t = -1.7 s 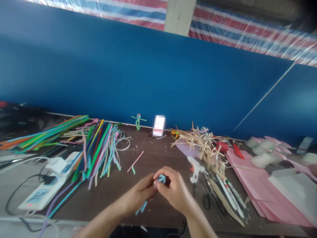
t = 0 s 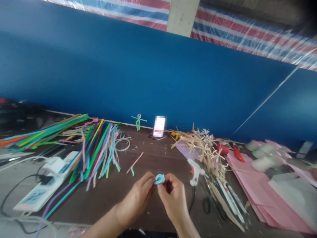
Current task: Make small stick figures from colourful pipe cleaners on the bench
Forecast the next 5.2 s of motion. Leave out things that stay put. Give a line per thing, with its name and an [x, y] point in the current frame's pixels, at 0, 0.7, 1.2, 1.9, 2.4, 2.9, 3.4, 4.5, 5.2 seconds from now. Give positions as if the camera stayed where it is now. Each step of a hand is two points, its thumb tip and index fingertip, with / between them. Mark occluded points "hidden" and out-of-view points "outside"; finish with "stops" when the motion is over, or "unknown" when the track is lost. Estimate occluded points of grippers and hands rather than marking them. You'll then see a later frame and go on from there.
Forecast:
left hand: [155, 185]/[160, 190] [157, 187]/[164, 187] [156, 186]/[159, 192] [155, 181]/[157, 188] [155, 182]/[156, 190] [155, 182]/[157, 190] [155, 180]/[157, 186] [152, 189]/[158, 181] [152, 191]/[159, 192]
right hand: [158, 183]/[161, 187] [159, 184]/[156, 184] [158, 182]/[159, 184] [164, 178]/[157, 172] [163, 177]/[156, 174] [163, 178]/[154, 176] [162, 180]/[158, 168] [163, 183]/[161, 180] [159, 180]/[160, 189]

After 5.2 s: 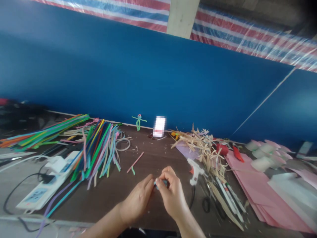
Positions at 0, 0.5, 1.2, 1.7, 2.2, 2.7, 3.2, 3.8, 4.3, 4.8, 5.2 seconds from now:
light blue looped pipe cleaner bundle: [159, 183] [156, 178] [158, 179] [157, 177] [158, 177] [160, 180] [164, 178] [148, 167] [146, 167] [147, 169] [148, 171]
white hot glue gun: [196, 170] [196, 170] [196, 170] [196, 170] [196, 170] [196, 170] [196, 170] [196, 170] [179, 167] [170, 163] [170, 163]
left hand: [152, 190]/[159, 191] [155, 182]/[158, 187] [157, 181]/[157, 191] [156, 180]/[155, 189] [159, 182]/[160, 189] [159, 182]/[157, 192] [159, 183]/[161, 190] [148, 170]/[149, 176] [146, 171]/[147, 177] [148, 173]/[148, 179] [148, 175]/[149, 181]
right hand: [159, 179]/[160, 187] [164, 174]/[157, 169] [157, 176]/[158, 179] [157, 184]/[155, 176] [157, 182]/[158, 179] [157, 184]/[154, 182] [157, 181]/[156, 180] [194, 180]/[199, 179] [179, 178]/[184, 170] [188, 178]/[193, 173] [188, 189]/[192, 180]

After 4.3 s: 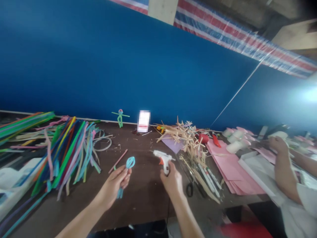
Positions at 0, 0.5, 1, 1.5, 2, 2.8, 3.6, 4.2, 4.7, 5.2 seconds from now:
light blue looped pipe cleaner bundle: [130, 165] [131, 167] [132, 168] [133, 169] [134, 170] [137, 169] [139, 169] [139, 171] [132, 165] [140, 169]
white hot glue gun: [164, 160] [155, 157] stops
thin binding wire: hidden hidden hidden hidden [180, 163] [163, 156] [146, 171] [146, 173] [160, 159] [144, 171]
left hand: [130, 169]/[131, 175] [131, 171]/[132, 177] [132, 173]/[133, 179] [133, 173]/[134, 179] [133, 175]/[134, 180] [137, 173]/[138, 179] [138, 173]/[139, 179] [138, 174]/[140, 174] [133, 168]/[131, 173] [141, 172]/[140, 175]
right hand: [165, 170]/[169, 162] [174, 169]/[179, 164] [174, 179]/[178, 170] [194, 175]/[191, 170] [185, 166]/[184, 167] [168, 158]/[166, 156] [148, 175]/[140, 171] [149, 176]/[141, 173] [166, 157]/[161, 158] [144, 173]/[140, 172]

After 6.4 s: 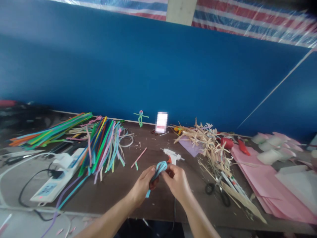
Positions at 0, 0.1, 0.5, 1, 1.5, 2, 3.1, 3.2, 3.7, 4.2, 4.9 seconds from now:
light blue looped pipe cleaner bundle: [160, 169] [161, 169] [163, 169] [164, 170] [164, 169] [163, 169] [162, 169] [162, 168] [162, 167] [161, 165] [169, 182]
left hand: [157, 168]/[157, 176] [159, 170]/[157, 177] [161, 171]/[160, 176] [161, 174]/[162, 181] [161, 172]/[162, 176] [160, 170]/[160, 174] [159, 173]/[158, 177] [159, 172]/[158, 176] [159, 171]/[159, 174] [158, 169]/[158, 173] [164, 184]/[161, 189]
right hand: [163, 171]/[162, 174] [163, 171]/[162, 175] [162, 173]/[162, 174] [163, 173]/[162, 175] [163, 172]/[163, 176] [164, 172]/[164, 177] [163, 172]/[164, 176] [163, 172]/[165, 177] [164, 171]/[167, 178] [163, 174]/[163, 175] [165, 177]/[164, 177]

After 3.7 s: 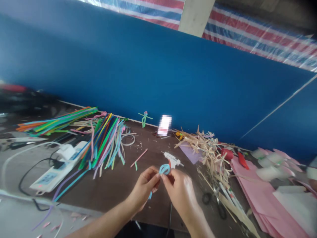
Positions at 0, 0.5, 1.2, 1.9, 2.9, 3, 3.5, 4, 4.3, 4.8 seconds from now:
light blue looped pipe cleaner bundle: [164, 170] [163, 168] [169, 187] [158, 166] [160, 168] [161, 172] [161, 169] [165, 197] [161, 168] [164, 198]
left hand: [161, 174]/[160, 177] [159, 172]/[159, 176] [163, 187]/[160, 192] [153, 170]/[152, 175] [154, 171]/[154, 175] [155, 175]/[157, 179] [155, 171]/[154, 174] [159, 191]/[159, 195] [156, 170]/[155, 174] [157, 192]/[158, 196]
right hand: [165, 175]/[167, 182] [164, 178]/[164, 179] [166, 181]/[165, 180] [160, 175]/[158, 178] [160, 179]/[157, 183] [162, 180]/[161, 182] [160, 177]/[161, 184] [164, 183]/[163, 185] [159, 177]/[160, 183] [167, 184]/[165, 187]

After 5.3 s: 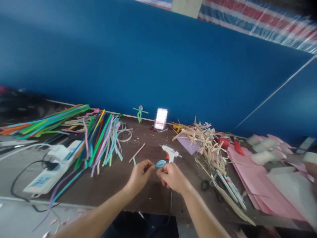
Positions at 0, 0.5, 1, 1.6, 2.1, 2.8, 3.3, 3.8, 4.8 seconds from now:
light blue looped pipe cleaner bundle: [160, 164] [155, 157] [157, 157] [160, 154] [163, 151] [157, 144] [164, 149] [166, 151] [163, 157]
left hand: [155, 166]/[155, 170] [154, 161]/[152, 163] [155, 160]/[153, 162] [158, 172]/[160, 178] [159, 155]/[158, 161] [157, 148]/[157, 148] [164, 156]/[162, 150] [165, 156]/[165, 156] [161, 161]/[162, 163]
right hand: [158, 173]/[159, 180] [169, 164]/[163, 167] [169, 163]/[168, 158] [166, 171]/[163, 174] [160, 156]/[161, 161] [168, 154]/[167, 150] [167, 151]/[165, 156] [167, 153]/[166, 160] [161, 162]/[159, 166]

